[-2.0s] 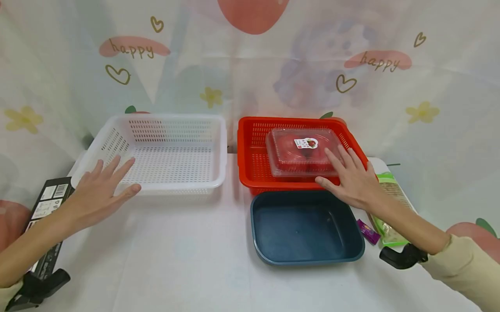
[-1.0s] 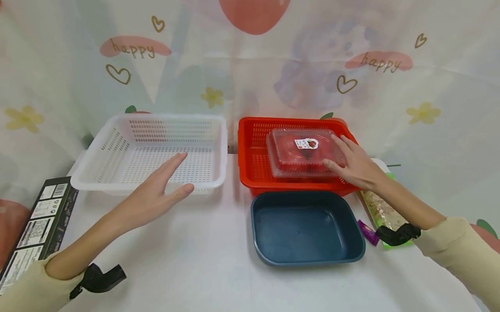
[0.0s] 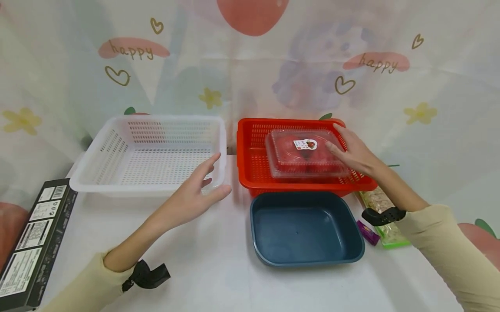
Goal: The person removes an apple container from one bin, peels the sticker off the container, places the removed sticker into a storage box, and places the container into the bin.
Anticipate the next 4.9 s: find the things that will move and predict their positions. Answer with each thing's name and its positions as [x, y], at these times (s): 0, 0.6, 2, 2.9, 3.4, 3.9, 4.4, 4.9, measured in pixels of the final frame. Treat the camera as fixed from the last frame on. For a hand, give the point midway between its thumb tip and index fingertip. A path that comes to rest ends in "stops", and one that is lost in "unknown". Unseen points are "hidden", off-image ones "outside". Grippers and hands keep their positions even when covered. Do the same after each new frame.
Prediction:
left hand: [236, 170] [262, 165] stops
right hand: [336, 136] [329, 140] [326, 148] [330, 143] [333, 139] [338, 136] [339, 136] [343, 135]

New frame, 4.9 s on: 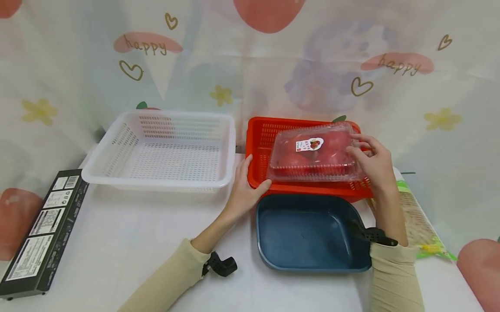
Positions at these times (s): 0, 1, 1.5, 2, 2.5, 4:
clear plastic apple container: [315, 153] [311, 152] [314, 149] [318, 144] [318, 144] [278, 162]
white apple label sticker: [309, 145] [301, 147] [306, 141] [314, 134] [314, 132] [275, 146]
left hand: [270, 168] [270, 168] [270, 168] [270, 168] [274, 159] [246, 149]
right hand: [358, 139] [353, 137] [364, 134] [376, 132] [377, 131] [332, 151]

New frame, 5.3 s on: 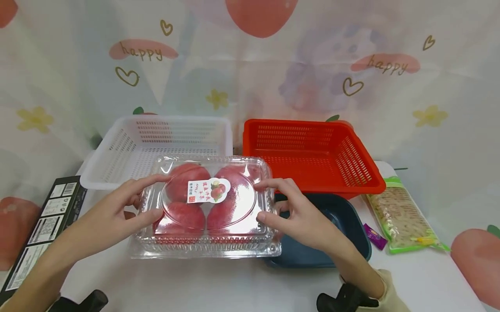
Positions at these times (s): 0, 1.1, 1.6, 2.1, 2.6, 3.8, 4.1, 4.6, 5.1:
clear plastic apple container: [209, 206] [174, 243] stops
white apple label sticker: [208, 191] [174, 229] stops
left hand: [177, 195] [149, 233] [143, 221] [150, 203] [155, 200] stops
right hand: [266, 202] [223, 241] [223, 237] [222, 236] [185, 233] [174, 219] [169, 218] [166, 220] [165, 221]

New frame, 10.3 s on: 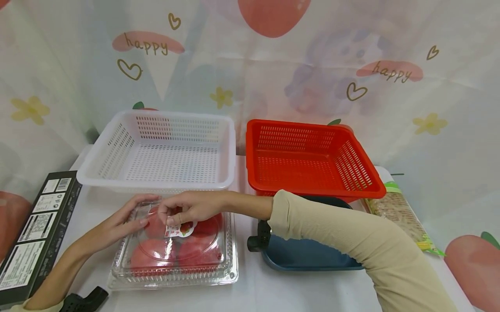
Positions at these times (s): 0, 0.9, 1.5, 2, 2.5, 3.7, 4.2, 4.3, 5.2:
white apple label sticker: [180, 228] [182, 226] [183, 225] [184, 222] [189, 217] [271, 224] [299, 235] [301, 238] [300, 243]
right hand: [178, 225] [181, 221] [182, 217] [184, 213] [192, 207] [265, 216] [296, 227] [298, 230] [298, 236]

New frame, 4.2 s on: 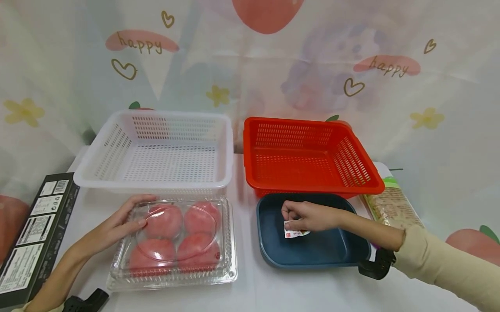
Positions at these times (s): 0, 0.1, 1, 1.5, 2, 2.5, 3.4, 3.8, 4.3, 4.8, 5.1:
right hand: [294, 225] [296, 228] [297, 234] [295, 233] [296, 235] [297, 236] [304, 238] [306, 238] [309, 237] [314, 237] [320, 236]

